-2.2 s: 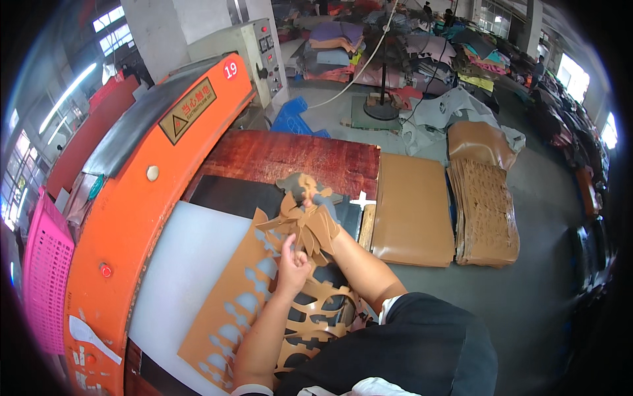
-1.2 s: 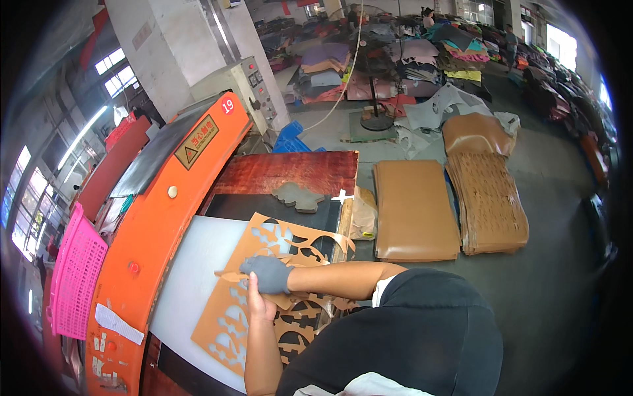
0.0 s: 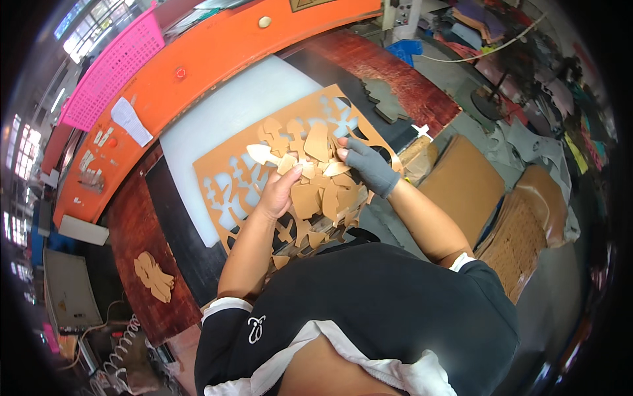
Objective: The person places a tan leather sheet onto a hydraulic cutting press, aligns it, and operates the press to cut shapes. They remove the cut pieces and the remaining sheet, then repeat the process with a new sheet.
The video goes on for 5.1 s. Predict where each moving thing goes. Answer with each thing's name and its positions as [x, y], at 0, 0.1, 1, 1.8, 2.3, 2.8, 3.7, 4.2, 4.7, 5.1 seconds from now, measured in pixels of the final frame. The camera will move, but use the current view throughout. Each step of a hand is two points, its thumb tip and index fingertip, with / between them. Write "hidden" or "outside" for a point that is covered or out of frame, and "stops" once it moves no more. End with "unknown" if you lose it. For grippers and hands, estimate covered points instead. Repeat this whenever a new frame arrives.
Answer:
bunch of cut tan leather pieces: [309, 173] [303, 161] [250, 186] [228, 193] [242, 199] [237, 198] [241, 206] [235, 210] [237, 214] [242, 212]
left hand: [295, 167]/[305, 158] [294, 164]/[301, 156] [249, 200]/[254, 190] [213, 201]/[227, 188] [226, 201]/[241, 187] [229, 205]/[232, 196] [217, 205]/[234, 192] [218, 207]/[232, 194] [219, 208]/[236, 197] [248, 212]/[244, 197]
right hand: [342, 151]/[335, 143] [344, 150]/[337, 146] [288, 158]/[284, 156] [250, 173]/[253, 177] [250, 157]/[248, 158] [264, 172]/[267, 180] [280, 193]/[273, 186] [276, 223]/[255, 210] [275, 224]/[254, 214] [241, 188]/[244, 189]

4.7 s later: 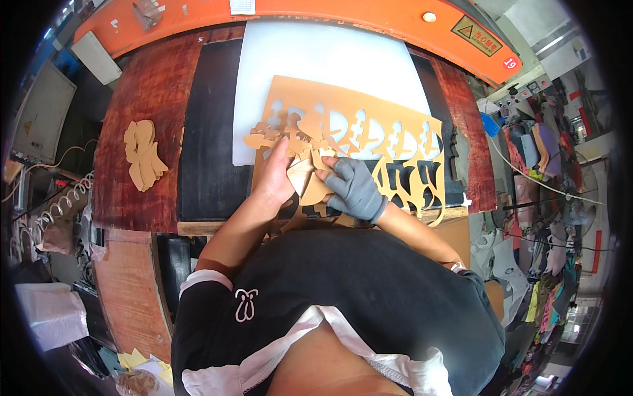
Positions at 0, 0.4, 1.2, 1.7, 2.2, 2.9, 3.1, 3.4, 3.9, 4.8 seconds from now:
bunch of cut tan leather pieces: [300, 156] [311, 160] [308, 156] [314, 156] [315, 151] [318, 155] [311, 160] [309, 160] [311, 150] [319, 156]
left hand: [283, 137]/[305, 138] [316, 165]/[314, 145] [300, 157]/[301, 145] [312, 174]/[316, 163] [318, 184]/[321, 174] [324, 173]/[323, 155] [305, 156]/[302, 144] [308, 154]/[308, 142] [305, 144]/[311, 141] [305, 140]/[339, 143]
right hand: [331, 194]/[323, 173] [336, 142]/[334, 143] [357, 171]/[354, 166] [368, 183]/[362, 167] [354, 168]/[359, 163] [345, 141]/[350, 126] [371, 158]/[376, 141] [343, 181]/[337, 161] [340, 139]/[339, 139] [345, 158]/[337, 163]

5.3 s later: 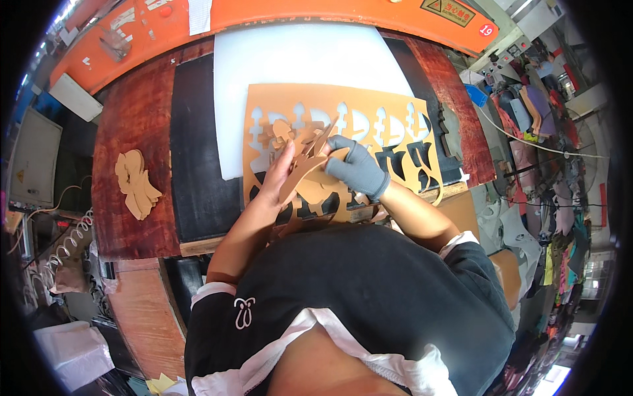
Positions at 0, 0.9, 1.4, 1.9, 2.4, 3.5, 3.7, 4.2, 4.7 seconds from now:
bunch of cut tan leather pieces: [309, 160] [305, 164] [306, 155] [283, 159] [175, 163] [135, 182] [135, 182] [135, 182] hidden
tan leather sheet with cut-out holes: [346, 139] [346, 139] [346, 139] [346, 139] [346, 139] [333, 164] [325, 158] [310, 172] [383, 209]
left hand: [288, 143]/[312, 142] [293, 157]/[300, 146] [309, 176]/[305, 170] [288, 176]/[286, 156] [162, 168]/[169, 155] [244, 183]/[246, 178] [239, 166]/[244, 169] [205, 163]/[213, 170] [391, 189]/[383, 192]
right hand: [324, 163]/[323, 156] [333, 165]/[327, 159] [319, 162]/[312, 151] [279, 152]/[272, 149] [166, 155]/[166, 156] [433, 162]/[446, 164] [421, 142]/[423, 147] [400, 117]/[394, 125] [445, 268]/[435, 264]

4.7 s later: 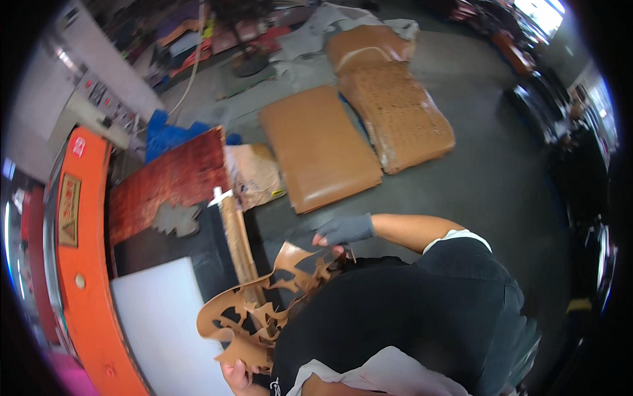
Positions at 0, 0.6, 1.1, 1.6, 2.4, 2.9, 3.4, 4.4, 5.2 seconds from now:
tan leather sheet with cut-out holes: [267, 307] [371, 197] [384, 78] [386, 10] [397, 117] stops
left hand: [237, 360]/[243, 353] [354, 174]/[351, 185] [354, 8]/[350, 16] outside [401, 135]/[392, 138] [371, 181]/[366, 181] [353, 159]/[353, 161] [541, 80]/[546, 75] [564, 94]/[578, 86]
right hand: [324, 244]/[322, 248] [458, 169]/[461, 182] [463, 37]/[464, 44] outside [450, 126]/[450, 128] [441, 144]/[441, 145] [405, 127]/[400, 124] [407, 137]/[403, 137] [422, 137]/[425, 141]

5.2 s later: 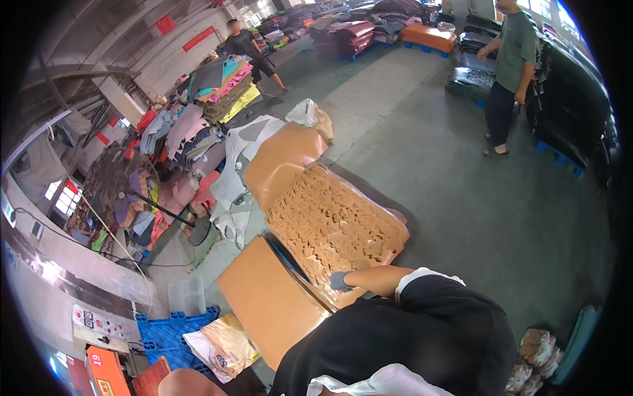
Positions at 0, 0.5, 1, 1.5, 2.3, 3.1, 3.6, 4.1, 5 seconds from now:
uncut tan leather sheet: [269, 300] [269, 300] [269, 300] [269, 300] [269, 300] [269, 300] [269, 300] [274, 308] [249, 327]
right hand: [337, 290]/[343, 291] [339, 291]/[344, 291] [342, 289]/[344, 291] [340, 293]/[342, 293] [342, 293]/[343, 294] [338, 293]/[341, 293] [318, 318]/[322, 317] [336, 323]/[342, 318] [241, 333]/[243, 336]

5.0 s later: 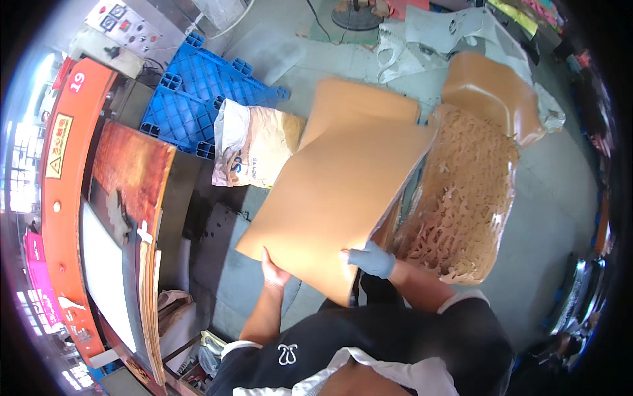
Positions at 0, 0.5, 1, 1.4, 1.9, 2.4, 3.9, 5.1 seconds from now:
uncut tan leather sheet: [331, 203] [313, 269] [190, 285] [119, 238] [145, 250] [151, 257] [141, 271] [136, 252]
left hand: [264, 249]/[285, 242] [206, 374]/[216, 365] unknown
right hand: [344, 249]/[337, 249] [380, 271]/[375, 266] [208, 245]/[222, 244] [51, 215]/[57, 217] [127, 264]/[117, 252] [119, 259]/[110, 249] [127, 279]/[120, 270] [121, 262]/[113, 251]

